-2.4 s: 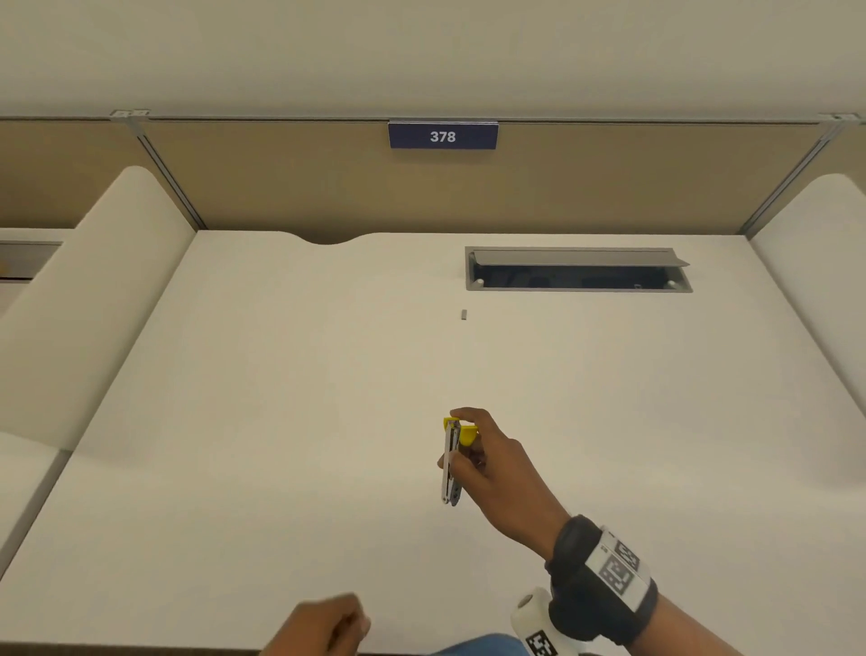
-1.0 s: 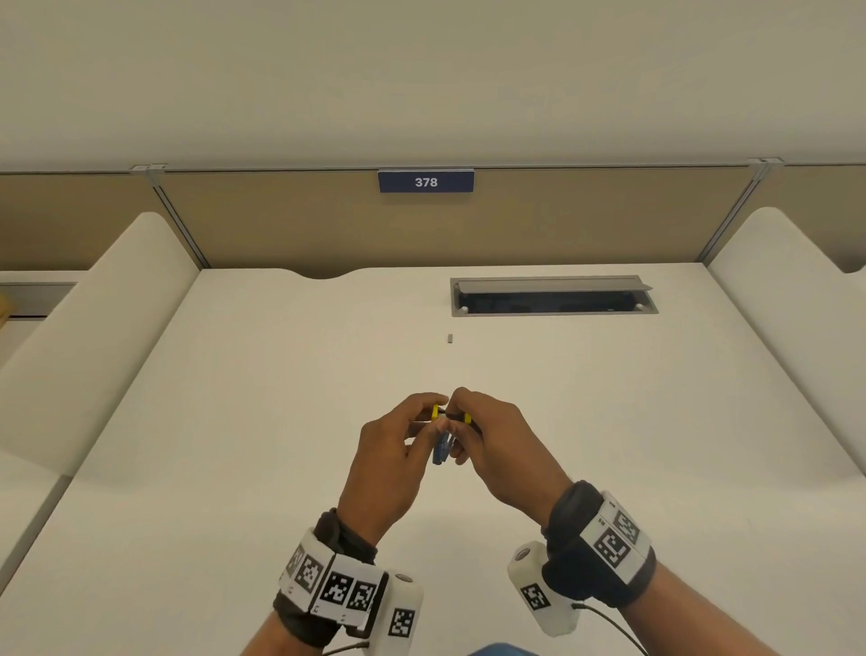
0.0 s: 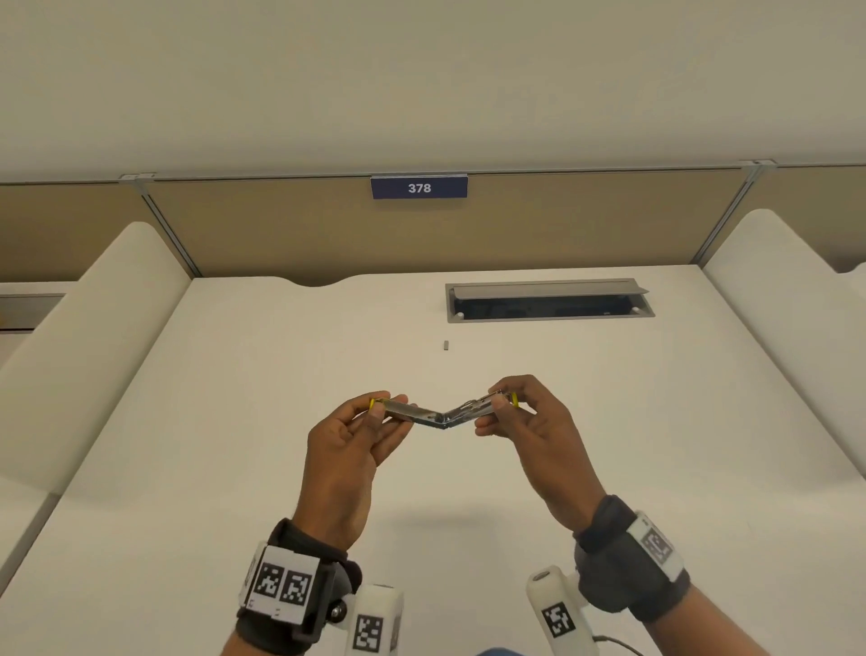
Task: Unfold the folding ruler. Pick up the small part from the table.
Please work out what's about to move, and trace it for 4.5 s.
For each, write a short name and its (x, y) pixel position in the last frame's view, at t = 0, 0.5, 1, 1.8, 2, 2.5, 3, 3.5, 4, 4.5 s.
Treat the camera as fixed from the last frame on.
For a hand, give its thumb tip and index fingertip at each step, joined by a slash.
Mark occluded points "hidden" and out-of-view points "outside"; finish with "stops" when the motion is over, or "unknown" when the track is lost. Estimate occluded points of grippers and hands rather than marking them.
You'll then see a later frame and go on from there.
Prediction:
small metal stapler with yellow tips (folding ruler): (444, 418) (449, 419) (436, 426) (431, 441) (437, 448) (442, 462) (432, 454) (414, 433) (409, 413) (407, 408)
left hand: (375, 408)/(389, 399) (390, 447)/(407, 438) (430, 392)/(440, 386) (426, 402)/(439, 388) (431, 408)/(444, 396) (437, 422)/(450, 411) (423, 417)/(434, 405) (412, 398)/(418, 392) (405, 380)/(412, 382) (403, 379)/(412, 380)
right hand: (500, 397)/(492, 398) (497, 380)/(496, 368) (456, 368)/(451, 350) (441, 390)/(444, 381) (446, 398)/(449, 392) (448, 421)/(451, 419) (440, 438)/(446, 426) (449, 404)/(448, 399) (458, 357)/(458, 354) (444, 350)/(448, 335)

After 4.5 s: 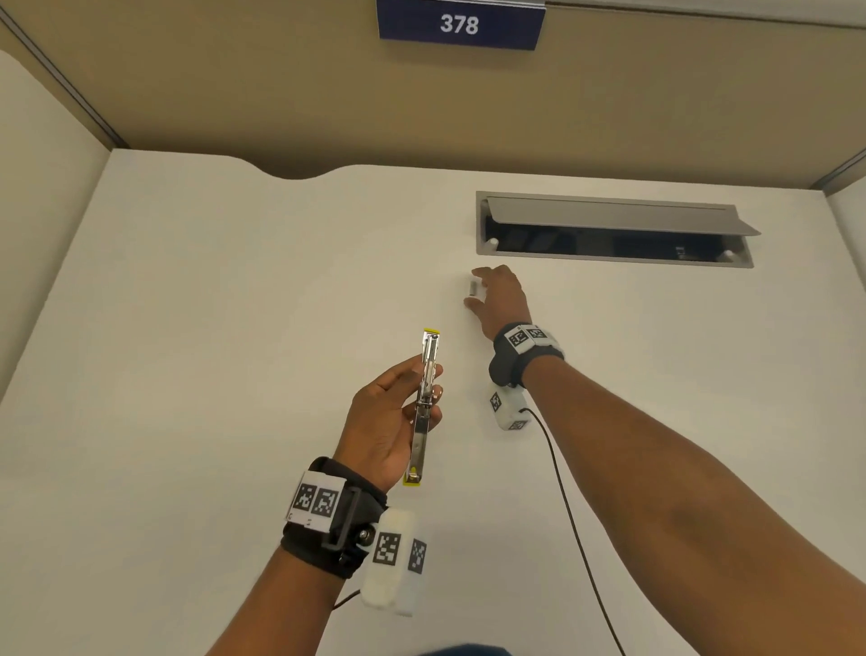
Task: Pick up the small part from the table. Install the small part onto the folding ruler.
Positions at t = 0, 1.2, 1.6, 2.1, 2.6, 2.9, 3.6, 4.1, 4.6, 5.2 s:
small metal stapler with yellow tips (folding ruler): (424, 406) (439, 524) (448, 546) (455, 559) (462, 568) (462, 572) (471, 591) stops
small grey strip of staples: (474, 288) (466, 465) (476, 500) (478, 499) hidden hidden hidden hidden hidden hidden
left hand: (421, 367)/(432, 361) (444, 471)/(462, 461) (457, 492)/(475, 477) (466, 501)/(479, 480) (478, 514)/(488, 495) (473, 517)/(486, 499) (486, 534)/(497, 516) (480, 525)/(488, 499) (477, 524)/(484, 502) (478, 530)/(488, 513)
right hand: (470, 298)/(477, 274) (476, 470)/(471, 457) (488, 502)/(480, 493) (487, 504)/(477, 493) (488, 515)/(489, 513) (523, 534)/(488, 534) (549, 525)/(524, 512) (491, 587)/(498, 582) (497, 553)/(499, 550) (496, 537)/(510, 501)

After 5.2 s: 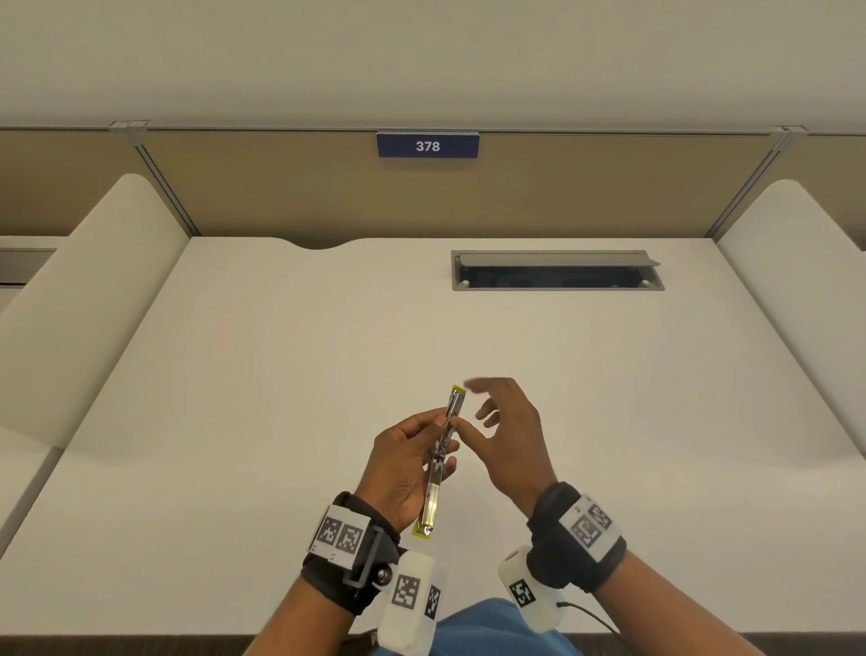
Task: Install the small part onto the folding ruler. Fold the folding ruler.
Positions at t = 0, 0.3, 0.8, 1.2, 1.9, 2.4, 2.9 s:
small metal stapler with yellow tips (folding ruler): (440, 460) (440, 443) (467, 423) (469, 418) (470, 420) (464, 391) (455, 366)
left hand: (443, 421)/(452, 415) (443, 417)/(456, 407) (440, 412)/(447, 404) (441, 414)/(447, 408) (452, 436)/(453, 423) (453, 414)/(457, 409) (414, 442)/(421, 449)
right hand: (454, 419)/(461, 392) (465, 407)/(469, 377) (470, 419)/(483, 405) (465, 448)/(479, 399) (477, 415)/(477, 406) (457, 387)/(475, 369) (445, 351)/(470, 337)

